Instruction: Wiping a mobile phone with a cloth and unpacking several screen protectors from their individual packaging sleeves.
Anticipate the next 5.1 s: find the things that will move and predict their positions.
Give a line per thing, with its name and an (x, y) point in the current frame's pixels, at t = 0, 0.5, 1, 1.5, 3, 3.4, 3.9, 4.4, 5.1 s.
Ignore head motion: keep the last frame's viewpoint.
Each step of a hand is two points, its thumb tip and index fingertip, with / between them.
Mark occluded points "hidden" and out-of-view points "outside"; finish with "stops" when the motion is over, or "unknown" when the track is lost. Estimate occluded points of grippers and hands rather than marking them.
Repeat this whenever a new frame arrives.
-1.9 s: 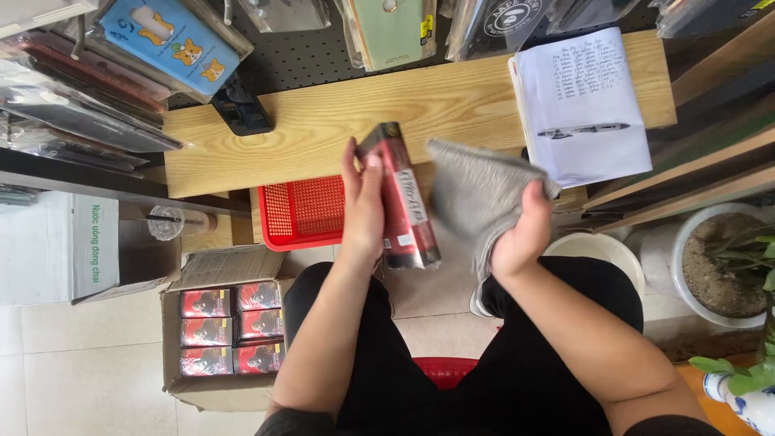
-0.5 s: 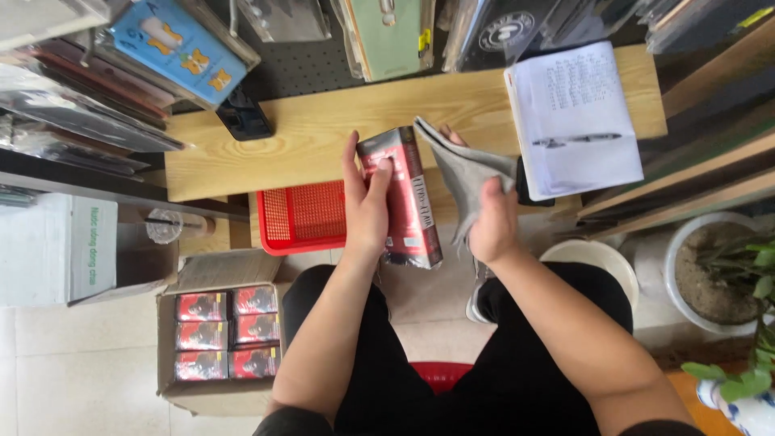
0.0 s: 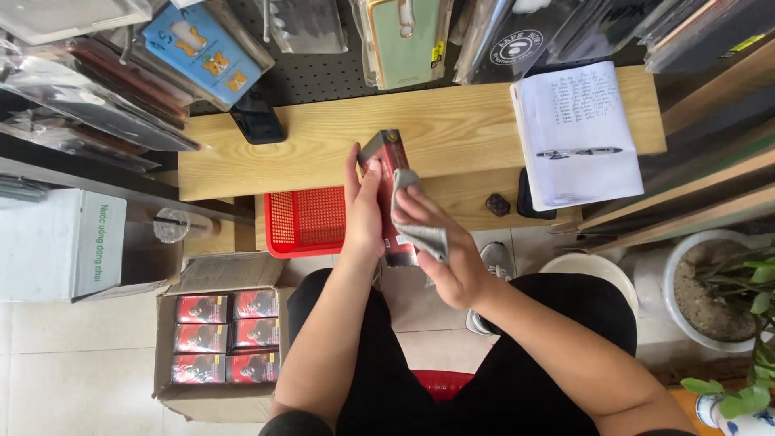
red and black screen protector box: (392, 196) (385, 179) (407, 207) (363, 179) (398, 176) (356, 173) (454, 226) (402, 179) (367, 169)
grey cleaning cloth: (419, 224) (467, 225) (424, 197) (398, 253) (408, 213) (439, 231) (474, 155) (416, 210) (457, 212)
left hand: (372, 166)/(355, 147) (359, 142)/(340, 124) (394, 172)/(367, 142) (335, 147)/(328, 140) (360, 157)/(407, 156) (317, 150)/(354, 140) (454, 197)/(451, 162) (371, 168)/(419, 157) (333, 153)/(367, 142)
right hand: (416, 252)/(395, 212) (505, 226)/(511, 217) (425, 224)/(402, 184) (410, 296)/(376, 256) (384, 276)/(364, 223) (430, 233)/(409, 189) (457, 190)/(459, 131) (391, 267)/(371, 220) (474, 194)/(482, 187)

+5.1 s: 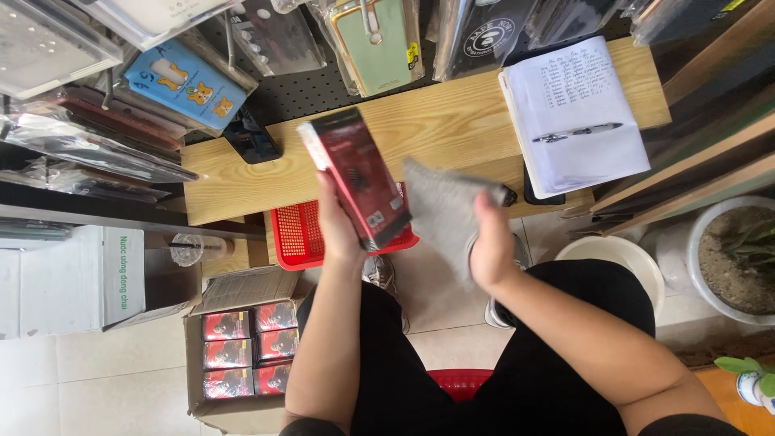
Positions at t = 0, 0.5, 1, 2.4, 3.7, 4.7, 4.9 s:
red and black screen protector box: (356, 178) (440, 227) (358, 179) (395, 179) (365, 175) (382, 182) (380, 182)
grey cleaning cloth: (448, 212) (454, 156) (380, 238) (466, 209) (465, 147) stops
left hand: (319, 166)/(355, 151) (427, 200)/(433, 162) (318, 169)/(356, 153) (396, 205)/(370, 174) (326, 170)/(370, 148) (334, 167)/(379, 154) (339, 167)/(381, 153)
right hand: (466, 191)/(476, 183) (445, 189)/(440, 132) (384, 296)/(351, 261) (472, 172)/(447, 170) (404, 226)/(399, 200) (405, 212)/(417, 203) (411, 211)/(424, 203)

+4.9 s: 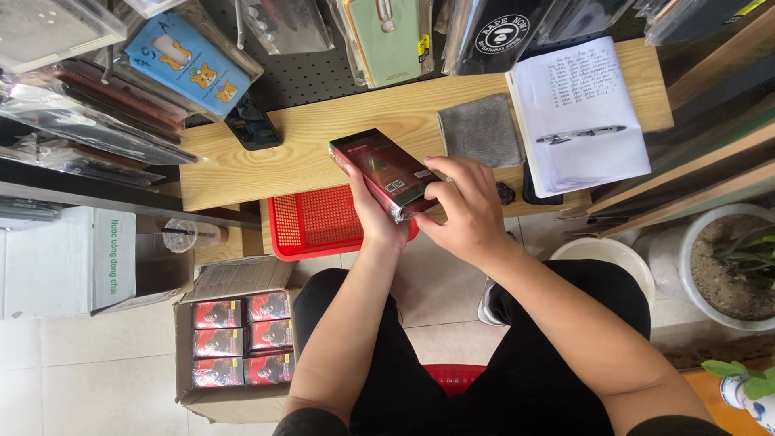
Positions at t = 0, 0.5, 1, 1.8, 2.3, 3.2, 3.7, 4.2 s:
red and black screen protector box: (385, 173) (386, 177) (382, 179) (362, 172) (360, 167) (284, 149) (358, 151) (341, 141)
stack of screen protectors in white sleeves: hidden hidden hidden hidden hidden (413, 179) (471, 138) (464, 150)
yellow rubber band: hidden hidden hidden hidden hidden (411, 179) (469, 137) (455, 149)
left hand: (344, 155)/(386, 144) (345, 157)/(382, 144) (332, 156)/(365, 143) (320, 166)/(350, 144) (344, 167)/(338, 144) (273, 155)/(289, 138) (344, 142)/(322, 144) (345, 135)/(324, 112)
right hand: (415, 203)/(429, 196) (423, 198)/(440, 220) (393, 231)/(391, 214) (395, 229)/(390, 212) (434, 187)/(433, 176) (439, 173)/(439, 169) (503, 132)/(508, 138) (482, 138)/(493, 133)

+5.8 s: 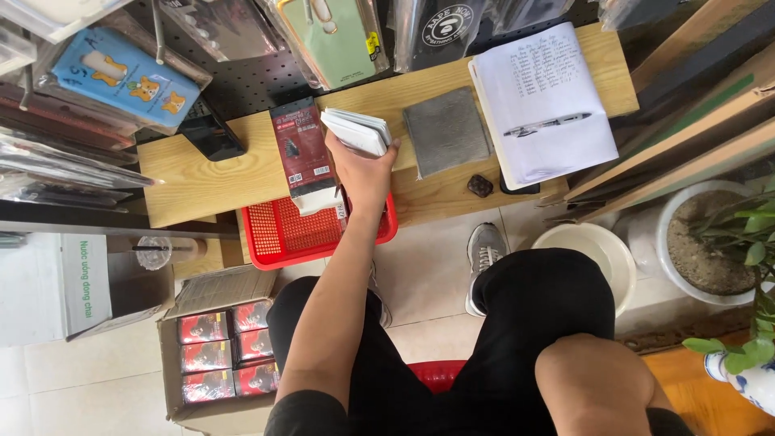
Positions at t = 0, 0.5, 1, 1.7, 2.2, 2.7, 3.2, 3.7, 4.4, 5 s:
grey cleaning cloth: (446, 132) (446, 132) (446, 132) (450, 121) (457, 121) stops
stack of screen protectors in white sleeves: (355, 133) (342, 132) (316, 158) (333, 155) (358, 146) (381, 143) (380, 150) (372, 172) (375, 176) (287, 153)
thin banded stack of sleeved screen protectors: (363, 120) (355, 115) (330, 145) (349, 141) (361, 143) (374, 144) stops
yellow rubber band: hidden hidden hidden hidden hidden (382, 147) (382, 152) (381, 180) (384, 181) (401, 204)
left hand: (398, 143)/(335, 123) (389, 136)/(323, 125) (343, 146)/(308, 147) (367, 143)/(322, 142) (389, 145)/(343, 150) (379, 159)/(358, 145) (376, 163)/(363, 150) (365, 156)/(370, 145) (369, 153)/(380, 148) (259, 145)/(271, 148)

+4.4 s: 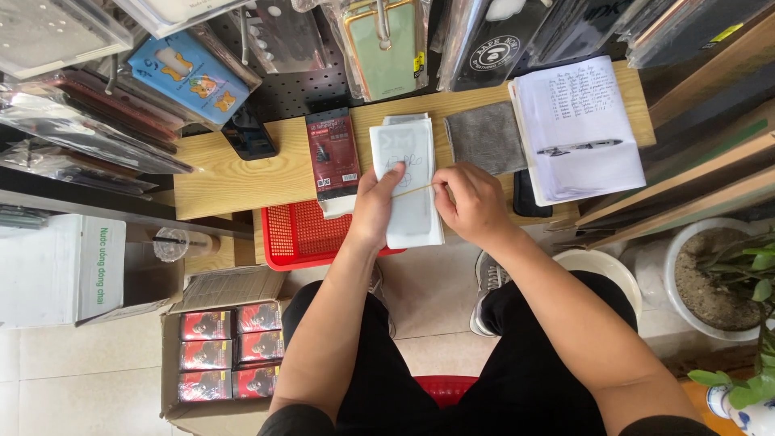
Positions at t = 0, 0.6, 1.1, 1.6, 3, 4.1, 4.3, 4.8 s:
stack of screen protectors in white sleeves: (407, 184) (324, 156) (333, 159) (343, 159) (357, 161) (368, 159) (364, 158) (353, 157)
yellow rubber band: (415, 189) (426, 213) (432, 178) (437, 149) hidden (429, 155) stops
left hand: (404, 162)/(413, 158) (301, 145)/(308, 150) (314, 143)/(317, 149) (327, 140)/(329, 146) (346, 139)/(348, 142) (364, 138)/(366, 144) (358, 137)/(361, 142) (345, 136)/(347, 140)
right hand: (437, 181)/(436, 183) (438, 204)/(441, 207) (451, 154)/(448, 154) (441, 150)/(439, 149) (447, 163)/(440, 152) (433, 172)/(438, 153) (438, 175)/(433, 159) (433, 185)/(428, 169)

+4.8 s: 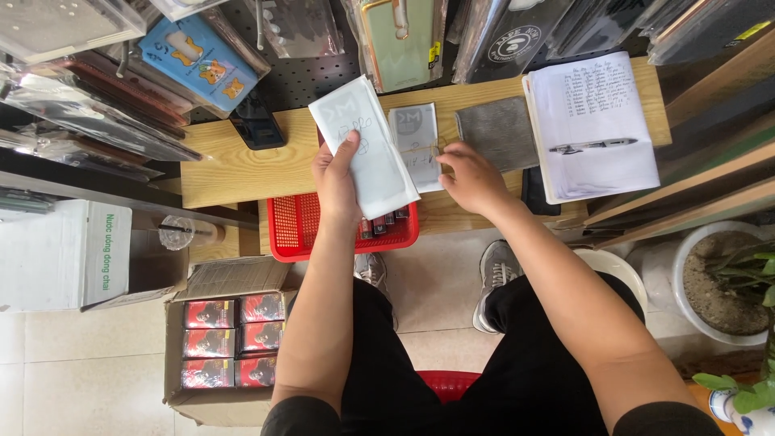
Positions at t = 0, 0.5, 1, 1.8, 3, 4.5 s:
stack of screen protectors in white sleeves: (364, 148) (365, 149) (378, 153) (423, 157) (431, 143) (461, 181)
left hand: (356, 126)/(358, 130) (359, 127)/(361, 131) (377, 131)/(378, 138) (420, 162)/(423, 143) (390, 132)/(406, 133) (423, 184)/(439, 159)
right hand: (442, 178)/(438, 163) (454, 177)/(452, 162) (440, 161)/(437, 153) (443, 172)/(455, 176) (466, 152)/(465, 146) (484, 141)/(495, 134)

